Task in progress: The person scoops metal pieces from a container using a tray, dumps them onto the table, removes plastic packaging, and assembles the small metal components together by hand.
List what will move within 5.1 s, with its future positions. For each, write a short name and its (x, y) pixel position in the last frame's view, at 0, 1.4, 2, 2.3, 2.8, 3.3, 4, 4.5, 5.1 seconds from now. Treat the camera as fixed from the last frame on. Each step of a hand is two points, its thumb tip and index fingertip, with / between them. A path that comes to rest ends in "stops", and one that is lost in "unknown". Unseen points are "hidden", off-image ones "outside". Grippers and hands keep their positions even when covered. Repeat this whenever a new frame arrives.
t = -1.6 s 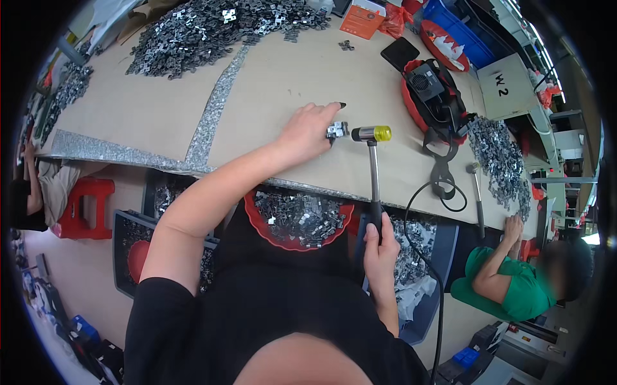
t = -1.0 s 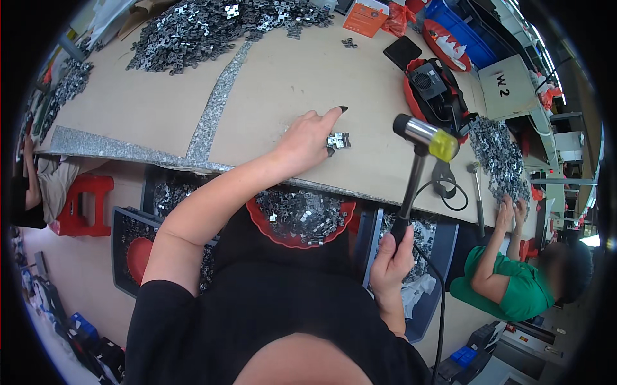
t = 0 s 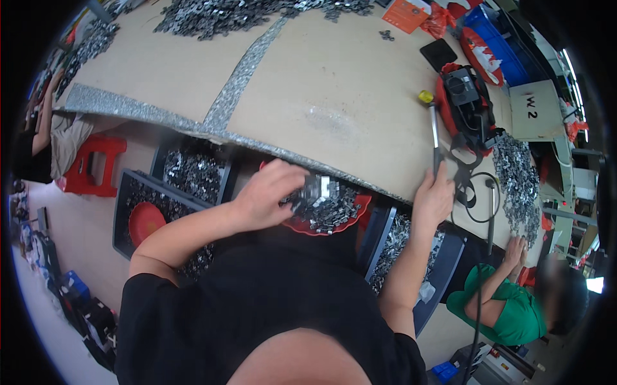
red scalloped tray: (316, 200) (228, 163) (215, 166) (206, 169) (190, 175) (224, 48) hidden hidden hidden
batch of assembled metal pieces: (326, 206) (213, 168) (184, 169) (167, 177) (167, 177) (167, 177) (200, 171) (195, 174) (192, 173)
left hand: (292, 201)/(305, 180) (221, 192)/(213, 183) (212, 191)/(219, 182) (213, 187)/(219, 182) (206, 209)/(202, 201) (189, 185)/(172, 181) (213, 179)/(210, 174) (219, 177)/(216, 174) (204, 178)/(197, 180)
right hand: (433, 176)/(445, 169) (314, 170)/(326, 158) (319, 197)/(325, 185) (281, 193)/(283, 182) (181, 208)/(197, 159) (222, 86)/(225, 63) unknown

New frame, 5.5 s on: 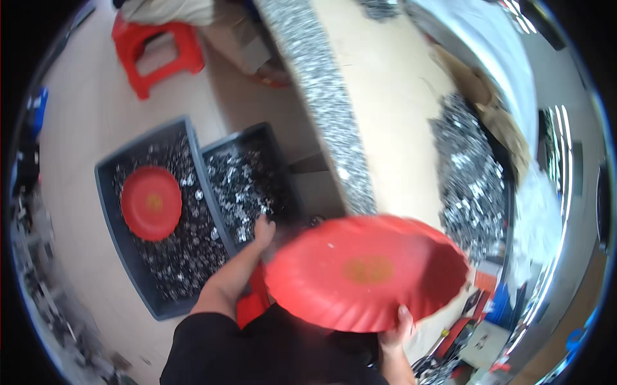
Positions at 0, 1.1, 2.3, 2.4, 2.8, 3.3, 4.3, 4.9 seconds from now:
red scalloped tray: (366, 272) (364, 361) (434, 326) (434, 326) (432, 328) stops
left hand: (276, 227)/(267, 216) (359, 328)/(369, 313) (421, 294)/(413, 288) (419, 294)/(410, 288) (414, 295)/(405, 284) (420, 259)/(414, 236) outside outside
right hand: (401, 311)/(397, 299) outside outside outside outside outside outside outside

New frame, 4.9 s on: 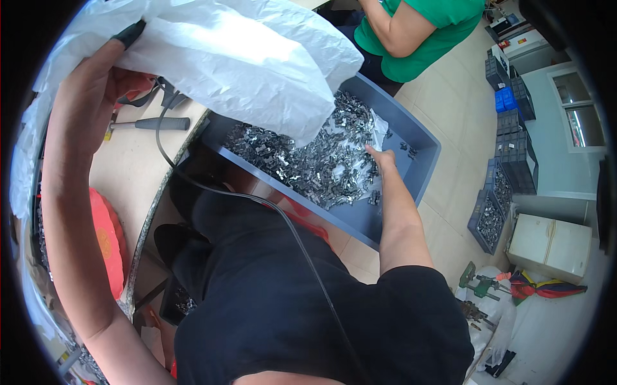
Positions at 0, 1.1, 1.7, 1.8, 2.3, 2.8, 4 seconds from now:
white plastic sheet: (231, 63) (185, 65) (169, 65) (164, 70) (155, 54) hidden hidden
white plastic sheet: (364, 144) (361, 131) (380, 131) (380, 125) (422, 41) (78, 65) hidden
left hand: (125, 43)/(147, 49) (53, 89)/(73, 76) unknown
right hand: (368, 150)/(385, 154) (387, 128)/(390, 125) (427, 96)/(427, 96) (431, 87)/(429, 86) outside unknown

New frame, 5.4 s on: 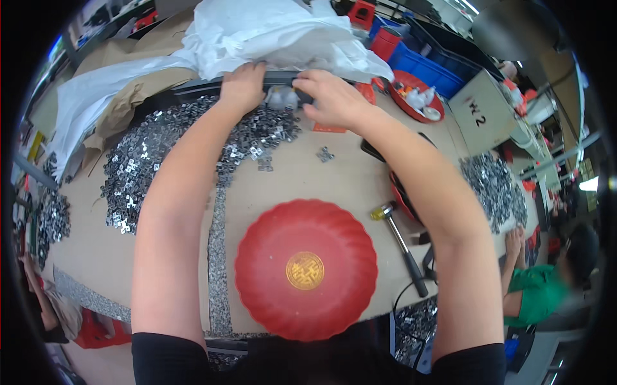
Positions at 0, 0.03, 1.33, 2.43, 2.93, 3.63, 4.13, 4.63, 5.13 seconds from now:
red scalloped tray: (306, 269) (306, 269) (475, 319) (442, 305) (449, 319) (468, 325) (483, 309) (407, 283) (331, 293)
batch of loose metal pieces: hidden hidden (428, 323) (414, 313) (462, 329) (478, 338) (486, 332) (407, 289) (327, 282)
left hand: (263, 97)/(264, 73) (259, 96)/(263, 71) (477, 301)/(486, 268) (446, 298)/(456, 286) (444, 305)/(452, 288) (454, 317)/(468, 294) (469, 312)/(477, 278) (336, 299)/(334, 256) (264, 305)/(258, 270)
right hand: (311, 101)/(304, 83) (323, 107)/(314, 89) (390, 330)/(401, 318) (429, 309)/(420, 308) (439, 322)/(451, 311) (483, 337)/(498, 328) (442, 330)/(461, 320) (394, 338)/(415, 328) (394, 339)/(414, 332)

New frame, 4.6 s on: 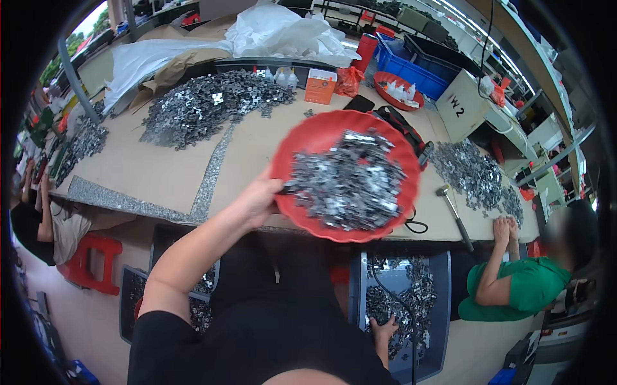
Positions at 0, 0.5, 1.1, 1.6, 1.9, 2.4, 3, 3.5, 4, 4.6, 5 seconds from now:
red scalloped tray: (345, 176) (283, 177) (288, 183) (285, 185) (294, 184) (288, 179) (279, 174) (265, 170) (245, 160) (250, 157) (235, 156)
batch of loose metal pieces: (345, 181) (285, 180) (291, 187) (289, 188) (295, 186) (288, 181) (281, 175) (270, 172) (249, 161) (255, 154) (237, 155)
handful of metal pieces: (383, 316) (383, 319) (385, 330) (424, 323) (457, 239) (287, 165) hidden hidden hidden hidden hidden
left hand: (287, 187)/(292, 158) (235, 198)/(238, 172) (238, 195)/(245, 175) (236, 199)/(241, 177) (249, 198)/(250, 174) unknown
right hand: (371, 322)/(395, 315) (371, 322)/(394, 321) (373, 330)/(387, 329) (427, 316)/(427, 318) (456, 230)/(460, 226) (285, 185)/(287, 165) (373, 145)/(364, 155) (411, 304)/(406, 304) (358, 312)/(359, 305) (369, 328)/(369, 324) (367, 331)/(365, 332)

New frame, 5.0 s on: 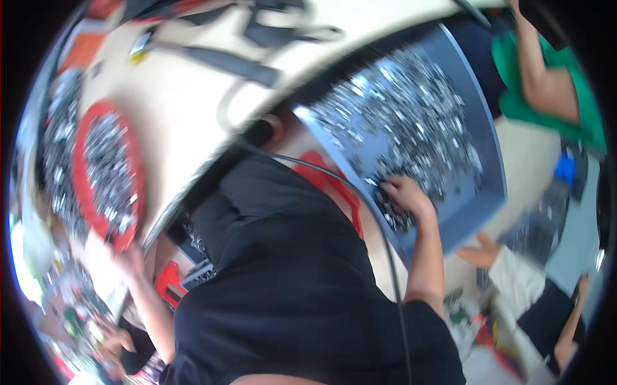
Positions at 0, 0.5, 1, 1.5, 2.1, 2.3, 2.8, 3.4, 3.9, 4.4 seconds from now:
red scalloped tray: (109, 175) (131, 186) (135, 242) (114, 218) (80, 149) (77, 145) (78, 136) (47, 189) (106, 267) (103, 267)
batch of loose metal pieces: (109, 171) (140, 180) (145, 232) (124, 207) (89, 147) (89, 150) (104, 160) (127, 144) (127, 160) (131, 166)
small cross-shaped metal piece: (97, 68) (97, 68) (113, 60) (89, 91) hidden hidden hidden (88, 89) stops
left hand: (107, 244)/(103, 221) (127, 248)/(127, 233) (146, 288)/(139, 274) (132, 266)/(119, 253) (90, 195)/(86, 188) (85, 202)/(82, 192) (82, 206)/(71, 208) (79, 237)/(77, 228) (123, 288)/(120, 279) (121, 289)/(123, 279)
right hand: (391, 189)/(391, 188) (263, 203)/(265, 194) (113, 67)/(124, 36) (94, 91)/(99, 66) (86, 82)/(92, 85) (90, 73)/(92, 85) (91, 78)/(89, 86) (96, 105)/(98, 104) (93, 136)/(98, 129) (93, 160)/(103, 148)

